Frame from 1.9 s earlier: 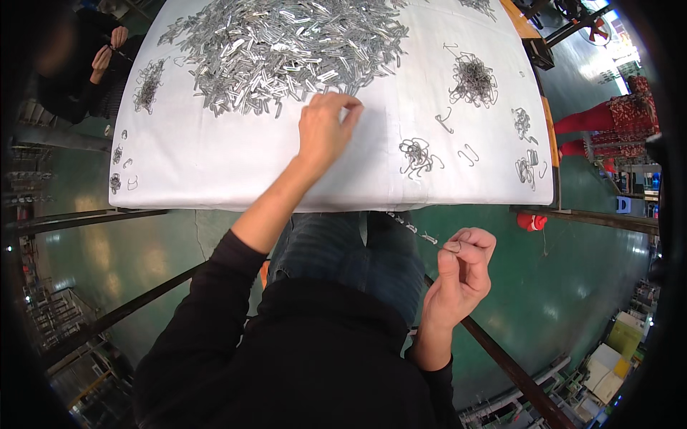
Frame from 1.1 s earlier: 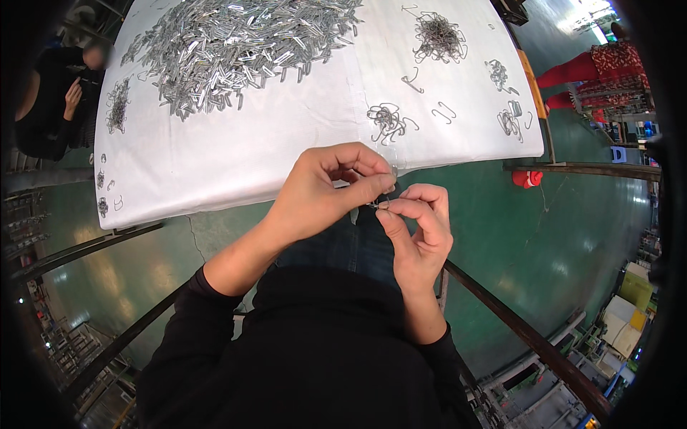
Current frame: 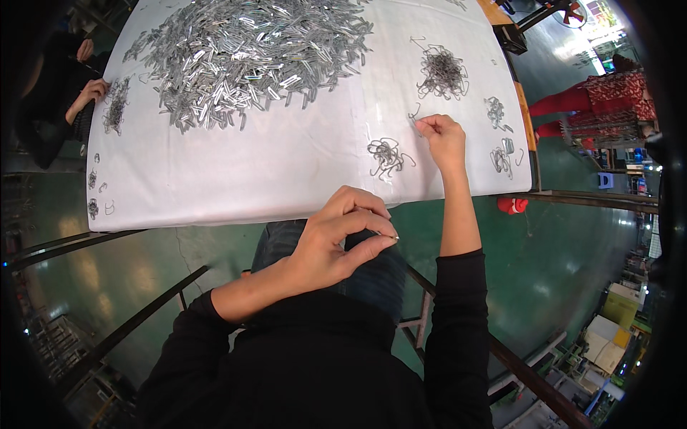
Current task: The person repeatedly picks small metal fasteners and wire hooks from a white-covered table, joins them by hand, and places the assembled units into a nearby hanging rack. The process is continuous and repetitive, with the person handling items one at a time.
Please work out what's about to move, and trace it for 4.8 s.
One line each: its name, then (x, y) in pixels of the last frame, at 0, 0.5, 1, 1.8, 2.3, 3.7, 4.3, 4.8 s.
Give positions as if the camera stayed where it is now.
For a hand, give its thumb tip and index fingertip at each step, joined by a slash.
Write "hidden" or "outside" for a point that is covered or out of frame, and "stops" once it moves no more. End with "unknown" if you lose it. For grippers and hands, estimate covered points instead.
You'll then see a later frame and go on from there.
chain of metal clips and hooks: (375, 231) (377, 234) (384, 242) (370, 238) (385, 243) (390, 230) (449, 251) (544, 362)
flat metal clip: (395, 238) (402, 236) (408, 243) hidden hidden hidden hidden hidden
flat metal clip: hidden hidden hidden (330, 118) (404, 222) (424, 231) (476, 258) hidden
wire hook: (414, 122) (442, 193) (412, 255) (395, 255) hidden hidden hidden hidden
wire hook: (416, 109) (416, 109) (416, 109) (416, 109) (416, 109) (449, 246) (513, 292) hidden
left hand: (387, 244)/(390, 234) (391, 244)/(395, 234) (389, 243)/(395, 232) (328, 126)/(326, 120) (397, 232)/(397, 224) (412, 237)/(417, 228) (451, 250)/(461, 236) (444, 184)/(460, 174)
right hand: (417, 124)/(420, 125) (436, 201)/(430, 201) (419, 249)/(424, 243) (386, 250)/(393, 250) (391, 238)/(396, 239) (462, 226)/(456, 218) (498, 273)/(504, 271) unknown

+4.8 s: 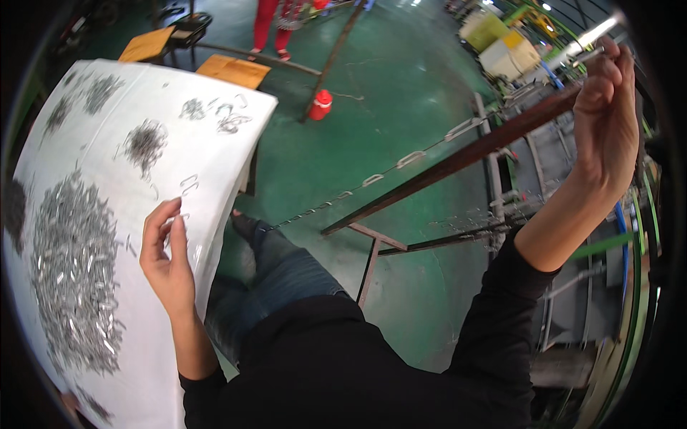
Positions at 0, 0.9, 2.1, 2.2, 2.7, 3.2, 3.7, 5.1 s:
chain of metal clips and hooks: (403, 163) (567, 183) (527, 199) (524, 200) hidden hidden hidden hidden
chain of metal clips and hooks: hidden hidden hidden hidden (468, 214) (429, 219) (391, 236) (230, 263)
left hand: (175, 220)/(174, 202) (191, 215)/(195, 202) (184, 230)/(186, 217) (185, 229)/(187, 216) (204, 226)/(205, 213) (202, 237)/(203, 224) (172, 264)/(169, 256) (145, 253)/(140, 251)
right hand: (626, 74)/(607, 36) (642, 133)/(639, 128) unknown

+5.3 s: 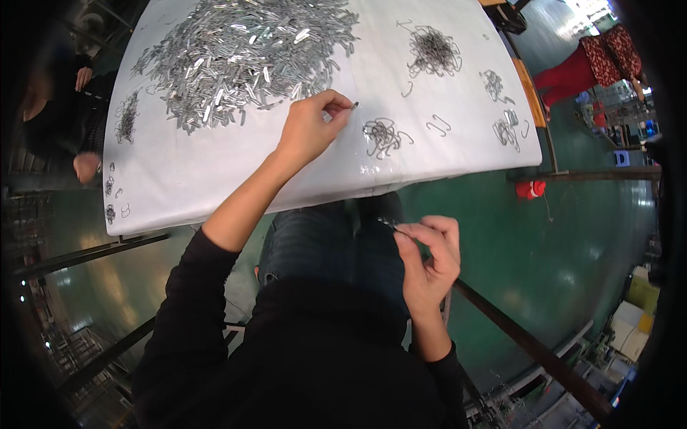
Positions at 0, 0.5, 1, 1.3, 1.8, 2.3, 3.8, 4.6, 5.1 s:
chain of metal clips and hooks: (388, 224) (375, 219) (374, 208) (375, 218) (390, 199) (403, 210) (415, 211) (413, 213) (392, 202)
flat metal clip: (354, 105) (390, 196) (381, 212) (379, 224) (384, 234) (388, 242) (399, 245) (403, 247) hidden
wire hook: (407, 89) (407, 89) (407, 89) (403, 88) (439, 124) (504, 133) hidden hidden hidden
left hand: (344, 116)/(347, 108) (378, 202)/(384, 197) (372, 220)/(378, 211) (371, 229)/(379, 220) (374, 235)/(384, 228) (381, 243)/(393, 235) (392, 247)/(405, 238) (398, 248)/(410, 239) (394, 242)/(403, 231)
right hand: (396, 233)/(403, 227) (376, 222)/(382, 217) (409, 173)/(413, 161) (401, 94)/(409, 99) (440, 132)/(441, 131) (505, 133)/(506, 137) (511, 143)/(517, 143) (481, 138)/(489, 126) (429, 53)/(453, 41)

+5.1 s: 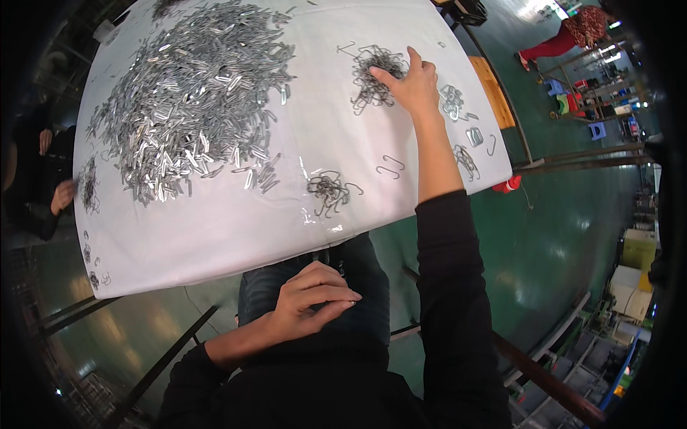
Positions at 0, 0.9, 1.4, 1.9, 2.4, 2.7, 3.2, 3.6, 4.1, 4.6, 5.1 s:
chain of metal clips and hooks: (341, 271) (323, 259) hidden hidden hidden (321, 269) hidden hidden hidden hidden hidden
wire hook: hidden hidden hidden hidden hidden hidden (348, 127) (349, 128) (360, 261) (384, 249) (347, 172)
wire hook: hidden hidden hidden hidden hidden hidden hidden hidden (330, 148) (330, 148) (343, 130)
left hand: (351, 304)/(356, 297) (346, 301)/(349, 294) (340, 302)/(345, 295) (334, 305)/(337, 298) (334, 306)/(339, 301) (337, 306)/(341, 300) (335, 306)/(339, 299) (335, 303)/(337, 297) (343, 298)/(346, 292) stops
right hand: (377, 76)/(404, 56) (401, 77)/(396, 59) (376, 139)/(381, 140) (355, 134)/(360, 132) (463, 161)/(470, 159) (408, 168)/(417, 152) (358, 122)/(359, 116) (357, 125)/(362, 120) (370, 256)/(369, 252) (377, 252)/(380, 249) (353, 129)/(352, 124)

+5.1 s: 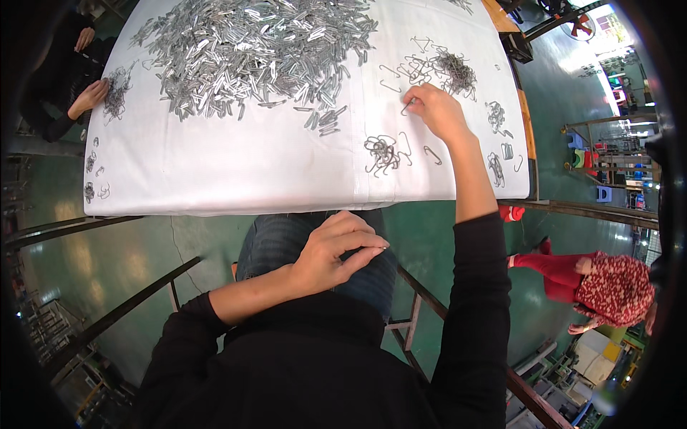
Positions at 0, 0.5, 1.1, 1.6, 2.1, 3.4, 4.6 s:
chain of metal clips and hooks: hidden hidden (379, 239) (366, 228) (349, 228) (364, 233) (351, 226)
flat metal clip: hidden hidden hidden hidden (365, 191) (370, 233) hidden
wire hook: (408, 106) (401, 174) (392, 239) (381, 240) (365, 236) hidden hidden
wire hook: hidden hidden hidden hidden hidden (388, 177) (379, 233)
left hand: (376, 252)/(383, 244) (374, 244)/(380, 236) (376, 245)/(382, 236) (312, 119)/(306, 115) (353, 190)/(352, 186) (356, 238)/(362, 229) (315, 131)/(311, 124)
right hand: (410, 110)/(410, 106) (409, 173)/(408, 170) (396, 236)/(401, 233) (379, 241)/(390, 238) (356, 239)/(364, 232) (390, 175)/(387, 176) (367, 238)/(377, 234)

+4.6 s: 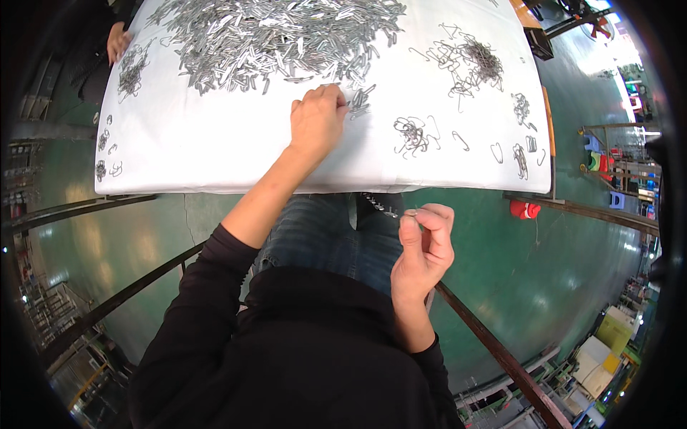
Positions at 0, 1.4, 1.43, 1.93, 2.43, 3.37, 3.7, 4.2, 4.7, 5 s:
chain of metal clips and hooks: (381, 206) (369, 209) (368, 209) (388, 209) (391, 217) (404, 226) (398, 221) (411, 204) (401, 209) (404, 207)
flat metal clip: hidden (372, 152) (379, 160) (398, 196) (396, 218) (412, 226) hidden hidden hidden hidden
wire hook: (409, 214) (381, 207) (381, 207) (391, 209) hidden hidden hidden hidden hidden hidden
wire hook: hidden hidden hidden hidden (458, 105) (424, 230) (430, 228) hidden hidden hidden
left hand: (341, 110)/(338, 103) (365, 157)/(363, 151) (372, 164)/(371, 158) (386, 203)/(391, 194) (388, 223)/(393, 214) (400, 229)/(411, 215) (362, 209)/(368, 192) (286, 299)/(287, 294) (300, 305)/(289, 282) (299, 296)/(299, 281)
right hand: (397, 219)/(408, 215) (375, 217)/(381, 212) (375, 217)/(381, 212) (380, 211)/(386, 210) (457, 100)/(461, 106) (426, 227)/(428, 223) (427, 236)/(433, 236) (447, 211)/(448, 211) (441, 202)/(438, 202) (443, 207)/(443, 205)

